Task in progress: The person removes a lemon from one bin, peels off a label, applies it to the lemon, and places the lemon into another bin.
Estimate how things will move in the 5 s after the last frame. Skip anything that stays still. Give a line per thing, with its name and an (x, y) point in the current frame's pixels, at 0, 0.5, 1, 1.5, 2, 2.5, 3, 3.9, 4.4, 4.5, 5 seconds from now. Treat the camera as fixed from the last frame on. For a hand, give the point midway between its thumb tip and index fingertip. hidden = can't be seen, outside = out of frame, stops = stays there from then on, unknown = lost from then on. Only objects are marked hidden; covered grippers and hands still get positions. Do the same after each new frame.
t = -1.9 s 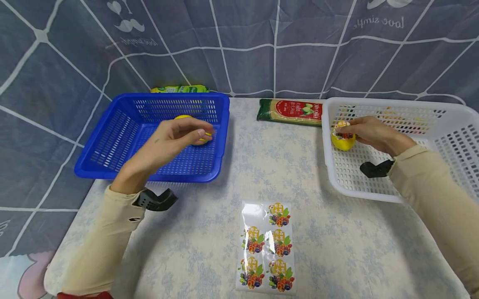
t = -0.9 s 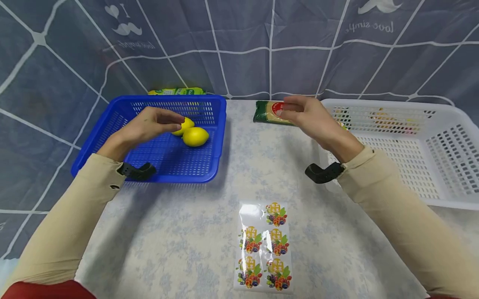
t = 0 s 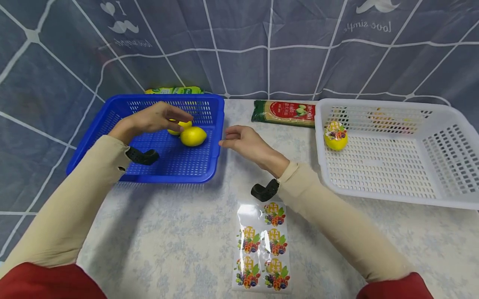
yellow lemon: (180, 126) (180, 126) (180, 126) (181, 127) (179, 128) (171, 128) (169, 122) (175, 108) (185, 104) (186, 103) (196, 103)
left hand: (184, 125) (174, 119) (173, 121) (176, 123) (176, 127) (168, 126) (166, 120) (173, 106) (181, 104) (182, 104) (192, 104)

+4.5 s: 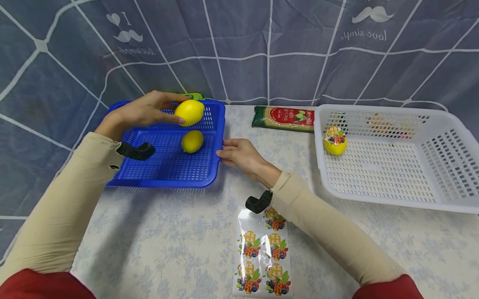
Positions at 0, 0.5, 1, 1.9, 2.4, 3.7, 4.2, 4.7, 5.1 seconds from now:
yellow lemon: (189, 112) (199, 113) (209, 118) (237, 148) (246, 146) (263, 146) (266, 161) (265, 167) (265, 169)
left hand: (185, 110) (194, 111) (204, 116) (234, 147) (236, 138) (253, 144) (258, 158) (257, 163) (257, 165)
right hand: (217, 147) (225, 147) (232, 151) (243, 140) (250, 141) (268, 144) (269, 158) (269, 164) (268, 166)

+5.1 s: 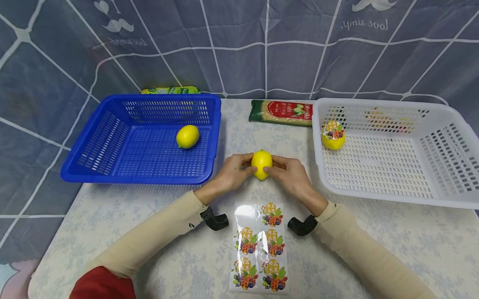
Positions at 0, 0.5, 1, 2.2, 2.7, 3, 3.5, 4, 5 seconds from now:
sheet of fruit labels: (259, 247) (259, 247) (259, 247) (259, 247) (259, 247) (259, 247) (259, 247) (259, 243) (256, 208)
colorful fruit label: (271, 214) (271, 214) (271, 214) (271, 214) (271, 214) (271, 214) (271, 214) (271, 214) (269, 188)
left hand: (254, 160) (254, 160) (253, 159) (258, 207) (258, 212) (258, 211) (257, 210) (255, 207) (267, 178)
right hand: (265, 162) (266, 161) (265, 162) (268, 161) (271, 161) (273, 164) (278, 204) (273, 203) (274, 197)

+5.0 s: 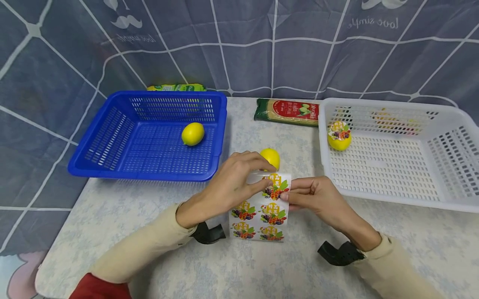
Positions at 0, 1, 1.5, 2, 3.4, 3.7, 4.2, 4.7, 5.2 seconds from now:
sheet of fruit labels: (260, 207) (262, 202) (264, 199) (266, 201) (266, 201) (266, 201) (262, 215) (264, 238) (266, 240)
colorful fruit label: (275, 187) (276, 185) (276, 181) (278, 180) (277, 181) (278, 181) (277, 175) (276, 163) (273, 163)
left hand: (272, 177) (272, 174) (271, 169) (273, 173) (269, 176) (270, 176) (268, 171) (270, 155) (267, 155)
right hand: (279, 196) (281, 190) (281, 192) (284, 188) (284, 186) (285, 187) (280, 200) (281, 210) (281, 214)

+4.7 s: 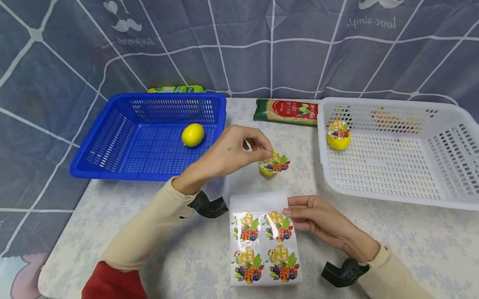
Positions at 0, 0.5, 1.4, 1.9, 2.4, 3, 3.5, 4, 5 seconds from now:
colorful fruit label: (275, 163) (271, 162) (269, 164) (269, 164) (268, 165) (266, 167) (264, 172) stops
left hand: (268, 155) (266, 155) (264, 155) (262, 156) (261, 155) (261, 157) (261, 162) stops
right hand: (280, 209) (281, 214) (280, 155) (271, 160) (270, 159) (271, 161) (268, 166) stops

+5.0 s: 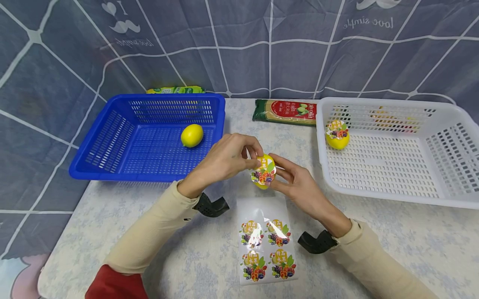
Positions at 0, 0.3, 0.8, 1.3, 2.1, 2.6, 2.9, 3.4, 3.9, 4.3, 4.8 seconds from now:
left hand: (258, 162) (260, 160) (263, 166) (268, 158) (269, 162) (268, 165) (267, 165) (267, 161) (267, 157) (266, 156) (261, 162)
right hand: (264, 166) (265, 166) (267, 165) (269, 163) (267, 161) (269, 161) (269, 162) (271, 162) (272, 158) (273, 156) (274, 154)

